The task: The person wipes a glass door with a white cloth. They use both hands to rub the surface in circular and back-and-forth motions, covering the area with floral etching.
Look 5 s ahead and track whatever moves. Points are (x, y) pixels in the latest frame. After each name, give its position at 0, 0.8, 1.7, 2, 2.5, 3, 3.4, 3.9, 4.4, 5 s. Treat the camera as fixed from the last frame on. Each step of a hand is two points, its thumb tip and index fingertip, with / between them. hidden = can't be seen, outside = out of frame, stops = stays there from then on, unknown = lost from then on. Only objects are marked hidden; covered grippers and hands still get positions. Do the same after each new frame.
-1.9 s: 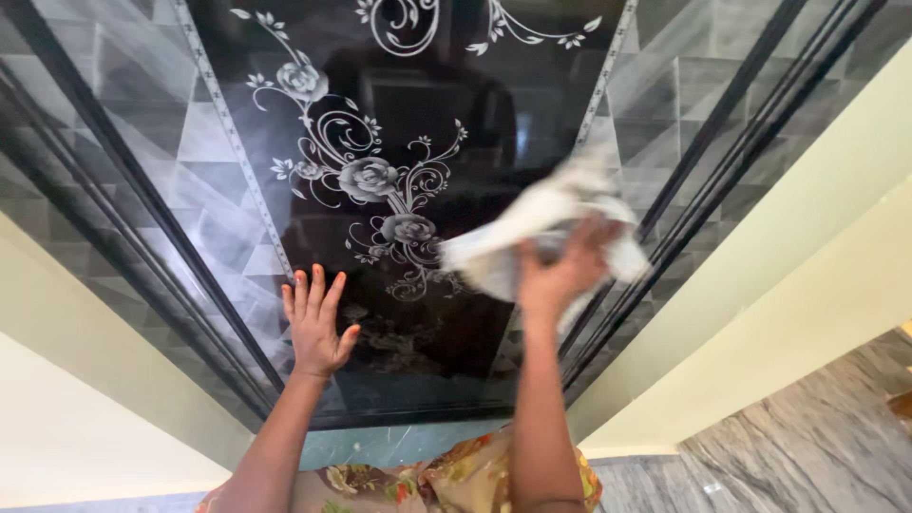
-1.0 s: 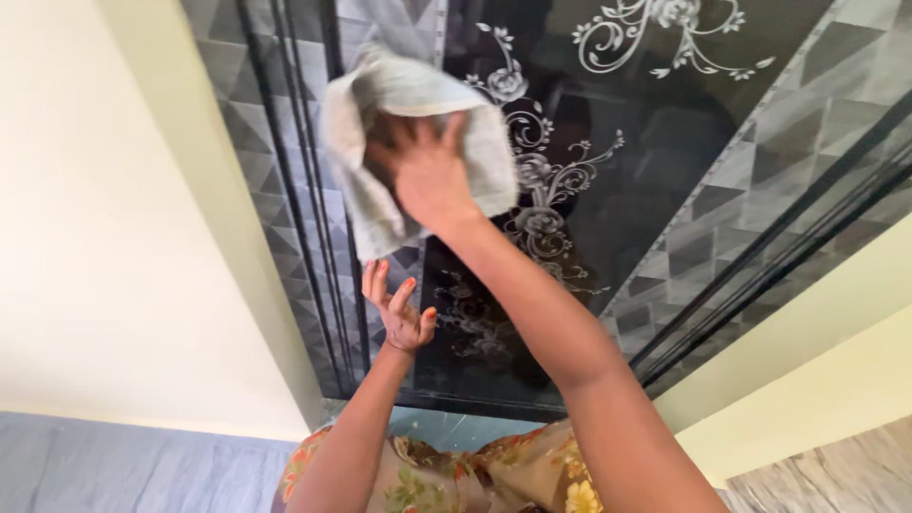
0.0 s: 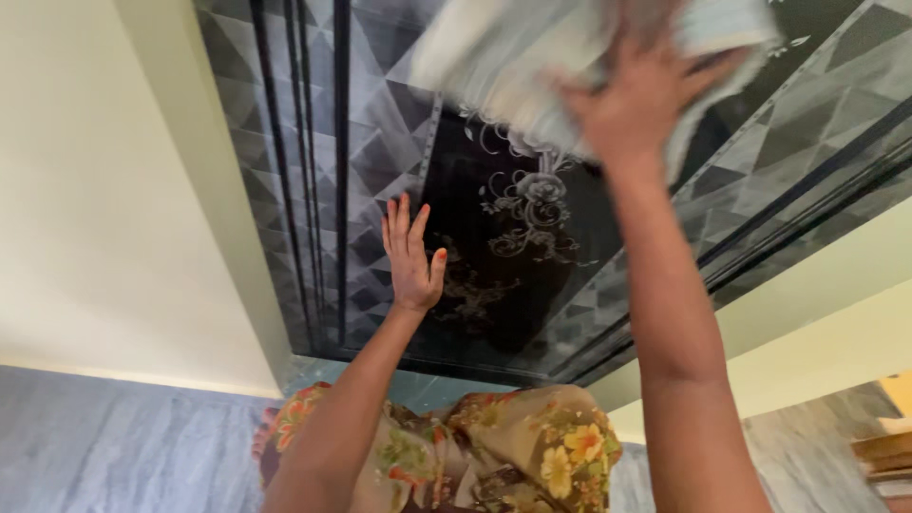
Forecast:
white cleaning cloth: (591, 64) (460, 284) (480, 289) (582, 262) (654, 331) (611, 275) (449, 301) (503, 259) (586, 108) (310, 205)
left hand: (444, 247)/(425, 207) (448, 267)/(416, 232) (459, 263)/(440, 227) (468, 262)/(447, 225) (476, 268)/(461, 231) (493, 296)/(477, 258) (512, 333)/(498, 286) (527, 269)/(520, 248) (618, 135)/(625, 69) (344, 197)/(298, 173)
right hand: (544, 98)/(613, 29) (443, 287)/(444, 267) (467, 285)/(483, 261) (560, 251)/(598, 239) (628, 292)/(653, 297) (550, 264)/(572, 253) (450, 304)/(450, 275) (553, 264)/(577, 243) (599, 255)/(633, 237) (599, 250)/(638, 237)

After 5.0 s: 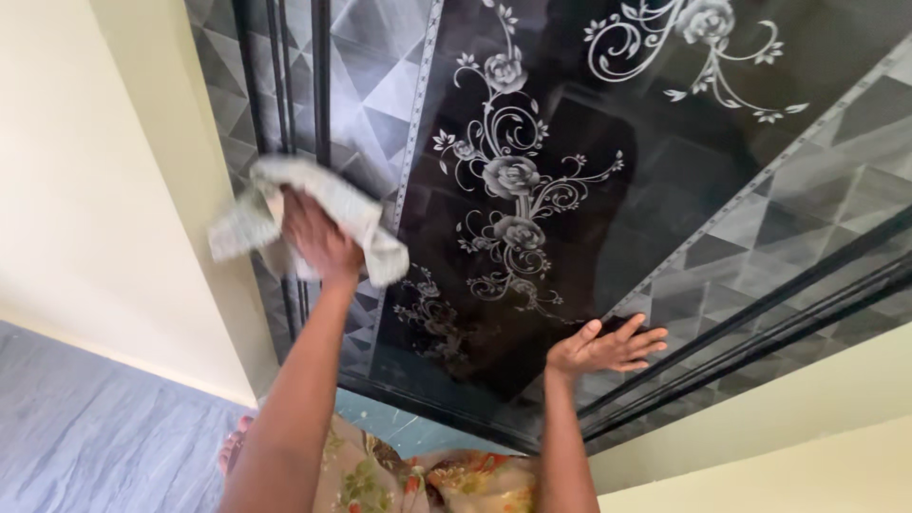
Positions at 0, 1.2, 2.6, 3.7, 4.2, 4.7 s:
white cleaning cloth: (309, 221) (482, 239) (436, 276) (386, 314) (427, 304) (499, 335)
left hand: (345, 219)/(303, 187) (529, 265)/(523, 185) (438, 285)/(386, 253) (377, 317)/(355, 292) (432, 320)/(388, 298) (477, 354)/(489, 329)
right hand: (599, 321)/(643, 314) (522, 306)/(558, 288) (455, 299)/(463, 276) (383, 328)/(379, 298) (432, 311)/(450, 297) (501, 330)/(533, 327)

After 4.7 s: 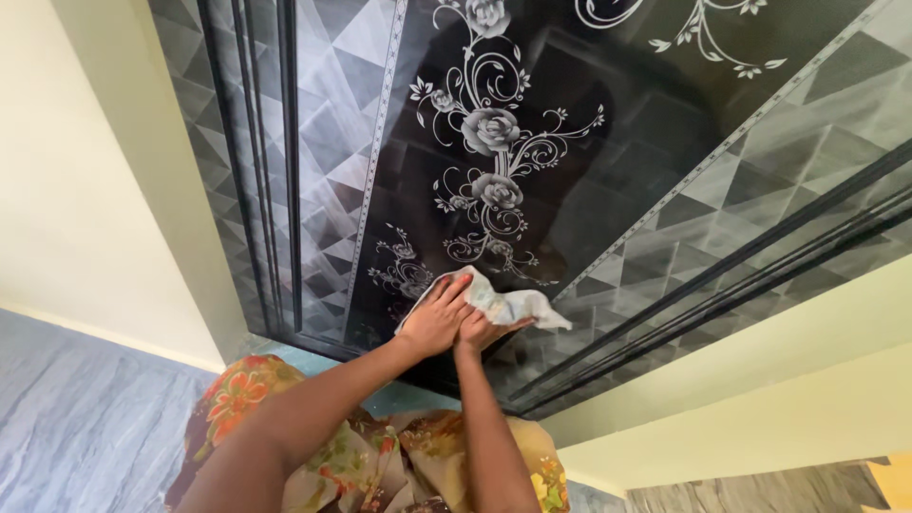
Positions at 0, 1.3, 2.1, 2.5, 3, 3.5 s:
white cleaning cloth: (482, 304) (608, 320) (428, 123) (605, 184) (692, 309) (593, 364)
left hand: (461, 323)/(471, 298) (434, 261)/(412, 209) (437, 271)/(429, 227) (430, 262)/(417, 217) (415, 253)/(393, 216) (421, 253)/(400, 216)
right hand: (484, 299)/(515, 294) (630, 297)/(676, 305) (363, 129)/(375, 53) (582, 151)/(641, 101) (709, 260)/(772, 266) (605, 331)/(653, 354)

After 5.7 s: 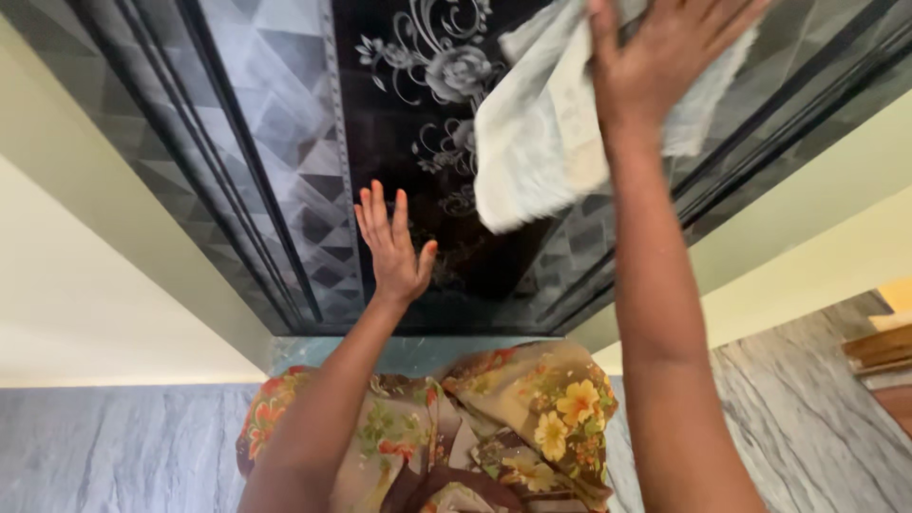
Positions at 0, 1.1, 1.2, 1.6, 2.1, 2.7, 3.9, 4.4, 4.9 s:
white cleaning cloth: hidden (464, 213) (515, 205) (565, 270) (574, 246) (611, 289) (454, 196) (304, 200) (294, 262)
left hand: (435, 239)/(397, 194) (435, 231)/(386, 185) (439, 230)/(389, 185) (445, 228)/(397, 187) (452, 238)/(415, 196) (460, 242)/(426, 194) (467, 197)/(453, 146) (325, 189)/(273, 148) (280, 246)/(238, 258)

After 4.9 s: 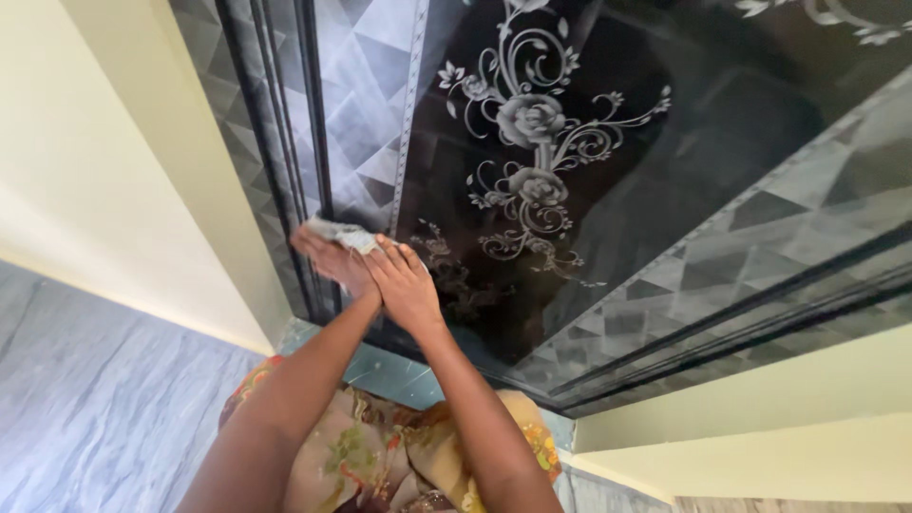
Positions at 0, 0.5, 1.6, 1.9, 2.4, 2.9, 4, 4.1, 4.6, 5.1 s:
white cleaning cloth: (349, 249) (494, 216) (472, 292) (451, 324) (411, 251) (364, 283) (516, 248) (551, 257) (609, 326) (608, 269)
left hand: (341, 230)/(300, 228) (495, 219)/(471, 162) (482, 303)/(478, 275) (449, 342)/(446, 312) (412, 269)/(412, 227) (373, 303)/(356, 269) (523, 274)/(520, 222) (545, 284)/(561, 236) (616, 337)/(656, 327) (605, 300)/(646, 261)
right hand: (380, 282)/(369, 251) (509, 254)/(557, 217) (486, 297)/(500, 273) (460, 332)/(462, 311) (412, 265)/(428, 242) (365, 285)/(354, 265) (551, 268)/(576, 263) (590, 281)/(625, 276) (633, 334)/(654, 341) (604, 304)/(655, 301)

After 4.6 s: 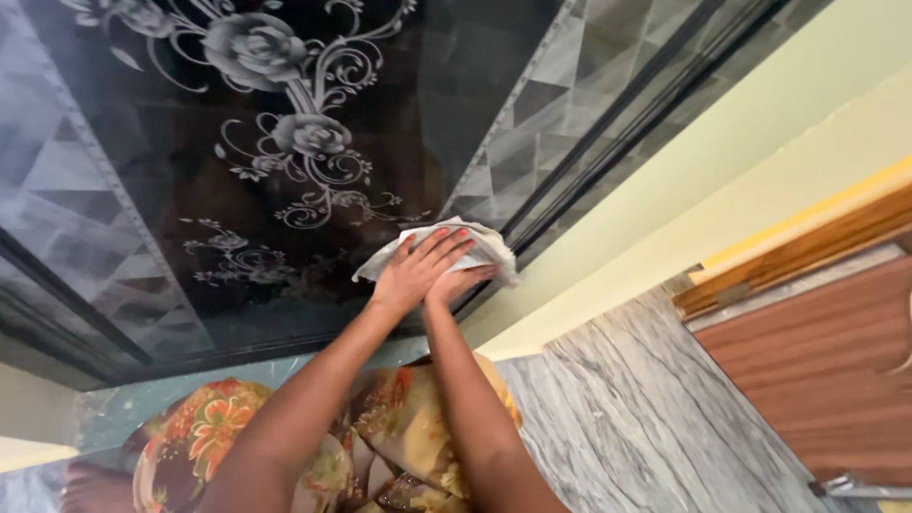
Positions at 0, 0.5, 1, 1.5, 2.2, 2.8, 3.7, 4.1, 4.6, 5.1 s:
white cleaning cloth: (439, 254) (397, 207) (336, 238) (288, 317) (430, 162) (91, 257) (238, 188) (289, 293) (294, 271) (403, 251)
left hand: (444, 264)/(470, 239) (405, 240)/(420, 187) (285, 221)/(264, 170) (235, 294)/(239, 252) (214, 268)/(115, 232) (118, 308)/(10, 287) (220, 308)/(150, 266) (211, 295)/(131, 249) (232, 287)/(158, 245) (267, 283)/(194, 234)
right hand: (466, 249)/(485, 245) (415, 240)/(457, 216) (278, 256)/(292, 207) (258, 334)/(250, 316) (388, 128)/(446, 96) (50, 289)/outside (192, 184)/(214, 96) (260, 306)/(247, 273) (267, 293)/(253, 255) (327, 247)/(363, 205)

